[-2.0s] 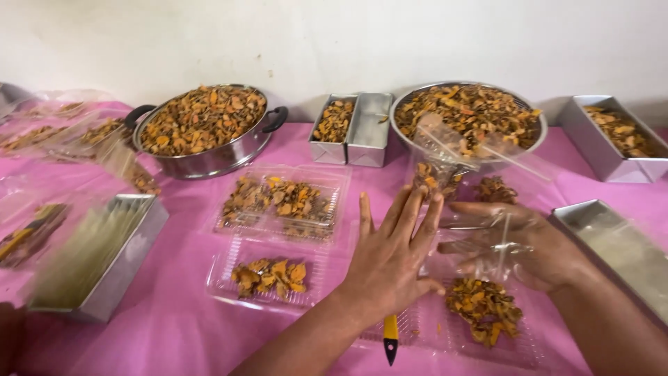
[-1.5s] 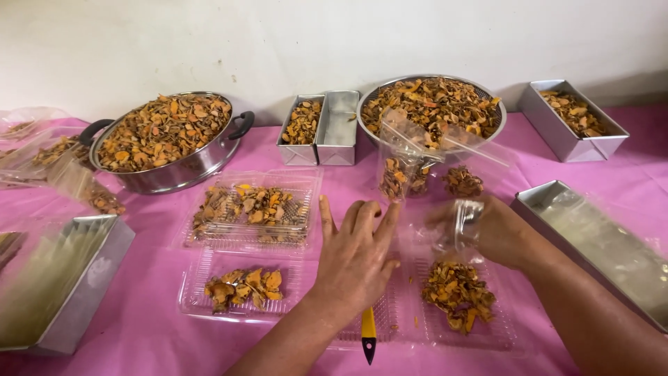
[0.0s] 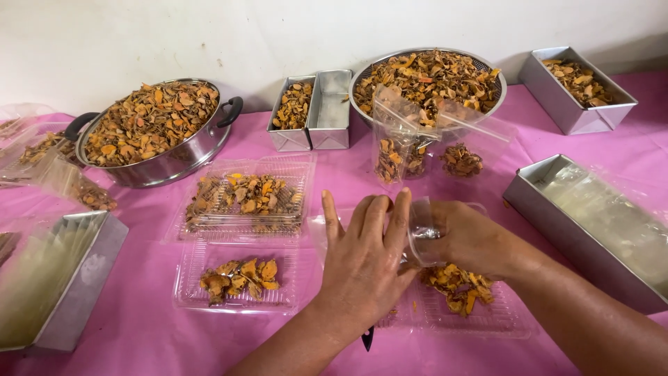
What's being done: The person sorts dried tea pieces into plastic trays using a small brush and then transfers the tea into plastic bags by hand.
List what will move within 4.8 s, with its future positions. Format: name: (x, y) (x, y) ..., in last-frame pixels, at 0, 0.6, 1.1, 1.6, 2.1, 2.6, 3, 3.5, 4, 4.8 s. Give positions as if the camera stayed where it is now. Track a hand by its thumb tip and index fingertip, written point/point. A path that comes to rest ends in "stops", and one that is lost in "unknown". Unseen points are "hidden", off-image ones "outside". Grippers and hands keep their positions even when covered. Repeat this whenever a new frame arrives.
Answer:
clear plastic zip bag: (402, 232) (387, 222) (359, 247) (359, 226) (350, 242) (346, 236) (361, 237) (369, 240) (375, 243) (409, 232)
bunch of dried orange tea pieces: (457, 286) (457, 286) (457, 286) (457, 286) (457, 286) (453, 281) (447, 267) (442, 252) (443, 230) (423, 234)
left hand: (417, 267)/(403, 192) (403, 254)/(377, 186) (400, 235)/(405, 205) (406, 225)/(408, 201) (377, 263)/(394, 189) (357, 263)/(377, 198) (391, 271)/(384, 202) (397, 274)/(390, 204) (407, 275)/(395, 204) (441, 255)/(391, 191)
right hand: (405, 254)/(393, 239) (419, 232)/(409, 219) (415, 261)/(384, 241) (439, 243)/(382, 235) (446, 202)/(389, 212) (461, 281)/(430, 256) (445, 256)/(425, 247) (432, 235)/(421, 215) (461, 226)/(444, 205) (458, 206)/(439, 180)

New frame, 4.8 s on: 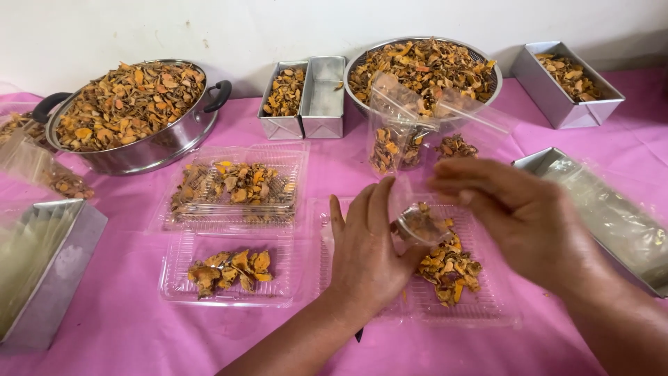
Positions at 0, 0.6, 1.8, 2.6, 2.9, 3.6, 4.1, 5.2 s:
clear plastic zip bag: (407, 221) (358, 199) (376, 227) (381, 223) (381, 231) (394, 231) (375, 198) (414, 226)
bunch of dried orange tea pieces: (422, 223) (428, 257) (428, 257) (438, 261) (435, 250) (420, 229) (449, 266) (449, 266)
left hand: (438, 246)/(390, 179) (372, 213)/(374, 169) (366, 253)/(348, 139) (382, 256)/(376, 173) (377, 260)/(376, 186) (390, 260)/(385, 187) (417, 226)/(380, 147) (440, 263)/(408, 175)
right hand: (458, 196)/(440, 168) (390, 282)/(403, 175) (429, 223)/(415, 222) (441, 251)/(417, 240) (442, 242)/(415, 229) (419, 236)/(416, 199) (461, 193)/(448, 171) (473, 226)/(426, 210)

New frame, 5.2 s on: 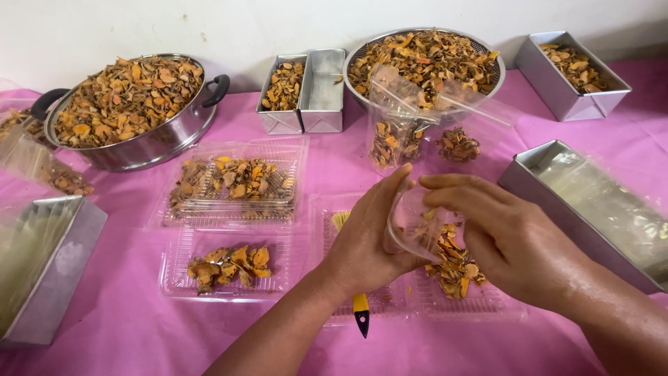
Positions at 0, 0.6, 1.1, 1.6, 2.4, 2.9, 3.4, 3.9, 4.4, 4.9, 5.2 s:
clear plastic zip bag: (412, 221) (347, 196) (389, 205) (400, 216) (394, 208) (394, 198) (362, 195) (382, 207) stops
bunch of dried orange tea pieces: (453, 266) (438, 264) (435, 245) (437, 198) (406, 197) (447, 265) (436, 263) (435, 248) (427, 246) (419, 244) (425, 247)
left hand: (439, 259)/(407, 169) (326, 188)/(327, 126) (385, 239)/(380, 154) (400, 251)/(388, 170) (411, 237)/(378, 167) (424, 227)/(371, 159) (384, 211)/(368, 132) (374, 240)/(375, 165) (372, 238)/(378, 168) (372, 236)/(372, 165) (378, 237)/(373, 165)
right hand: (473, 221)/(424, 205) (426, 265)/(407, 225) (432, 231)/(419, 226) (452, 195)/(448, 176) (410, 194)/(400, 185) (428, 177)/(401, 179) (438, 274)/(407, 231) (444, 261)/(412, 228) (402, 255)/(394, 249) (407, 243)/(403, 246) (419, 264)/(416, 262)

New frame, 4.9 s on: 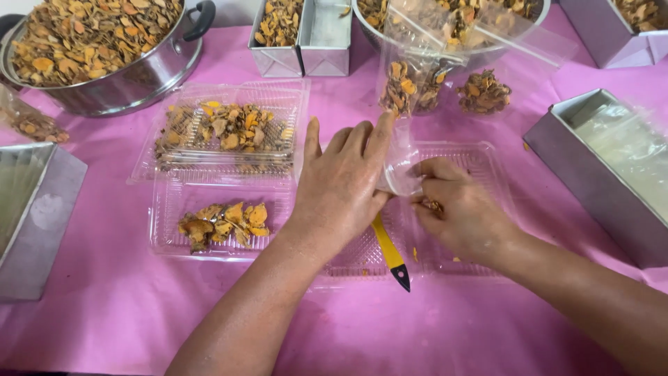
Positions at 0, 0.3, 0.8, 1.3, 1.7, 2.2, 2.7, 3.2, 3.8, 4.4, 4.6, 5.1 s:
clear plastic zip bag: (397, 165) (398, 167) (400, 173) (399, 176) (405, 183) (406, 187) (404, 173) (406, 153) (390, 152) (396, 169) (402, 177) (410, 172)
bunch of dried orange tea pieces: (433, 207) (440, 210) (463, 212) (449, 212) (449, 206) (451, 174) (424, 146) (403, 148) (452, 214) (440, 213) (444, 183) (434, 163)
left hand: (382, 197)/(388, 114) (389, 199)/(389, 114) (390, 204)/(394, 120) (389, 205)/(397, 124) (398, 209)/(403, 127) (389, 207)/(398, 130) (417, 196)/(391, 121) (433, 186)/(395, 109) (416, 196)/(401, 90) (389, 191)/(396, 116) (392, 196)/(398, 117) (406, 206)/(399, 127)
right hand: (419, 206)/(415, 209) (432, 229)/(430, 227) (423, 254)/(425, 264) (453, 228)/(433, 189) (453, 216)/(432, 186) (456, 193)/(438, 157) (423, 174)/(418, 131) (416, 143)/(408, 89) (467, 234)/(429, 185) (438, 215)/(429, 206) (455, 185)/(441, 175) (431, 177)/(414, 147)

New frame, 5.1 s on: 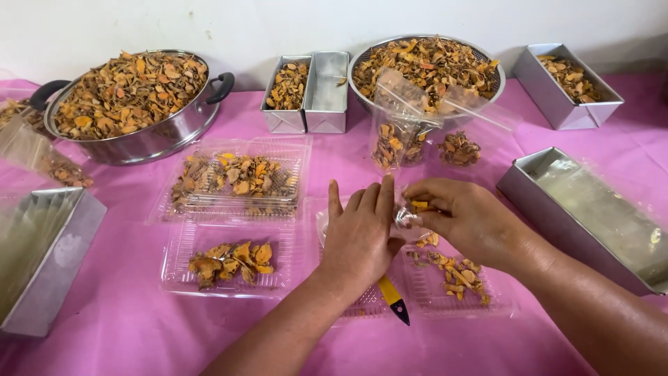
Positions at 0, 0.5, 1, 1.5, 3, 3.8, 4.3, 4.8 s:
clear plastic zip bag: (399, 214) (404, 203) (360, 188) (396, 204) (348, 172) (390, 203) (400, 210) (402, 213)
bunch of dried orange tea pieces: (420, 207) (400, 210) (452, 269) (425, 261) (459, 288) (454, 282) (448, 287) (431, 208)
left hand: (397, 245)/(388, 177) (424, 229)/(383, 163) (397, 205)/(344, 128) (404, 220)/(387, 154) (380, 192)/(340, 125) (397, 221)/(382, 150) (397, 240)/(397, 163) (400, 240)/(399, 172)
right hand: (416, 218)/(401, 193) (424, 183)/(397, 191) (442, 232)/(433, 219) (420, 264)/(404, 249) (421, 259)/(405, 218) (453, 254)/(428, 249) (460, 286)/(436, 289) (432, 211)/(421, 200)

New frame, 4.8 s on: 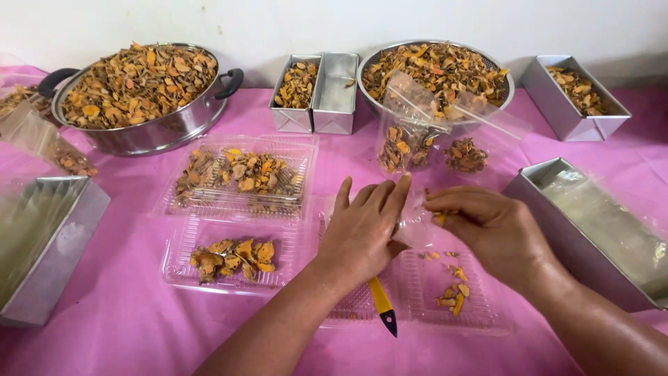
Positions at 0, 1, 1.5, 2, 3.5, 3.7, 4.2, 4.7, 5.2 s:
clear plastic zip bag: (407, 219) (362, 180) (372, 193) (382, 199) (400, 210) (396, 200) (367, 187) (373, 192) (383, 196)
bunch of dried orange tea pieces: (437, 216) (457, 288) (459, 292) (381, 199) (399, 207) (394, 203) (367, 186) (374, 190) (380, 194)
left hand: (403, 247)/(406, 178) (393, 202)/(355, 128) (406, 216)/(366, 137) (411, 227)/(373, 143) (414, 232)/(393, 163) (419, 227)/(384, 158) (400, 208)/(358, 137) (405, 216)/(363, 140) (408, 230)/(369, 141)
right hand: (437, 219)/(427, 207) (450, 250)/(431, 221) (459, 301)/(435, 267) (432, 296)/(429, 293) (401, 202)/(394, 191) (405, 184)/(392, 176) (491, 284)/(428, 267) (486, 302)/(455, 297) (487, 313)/(475, 314)

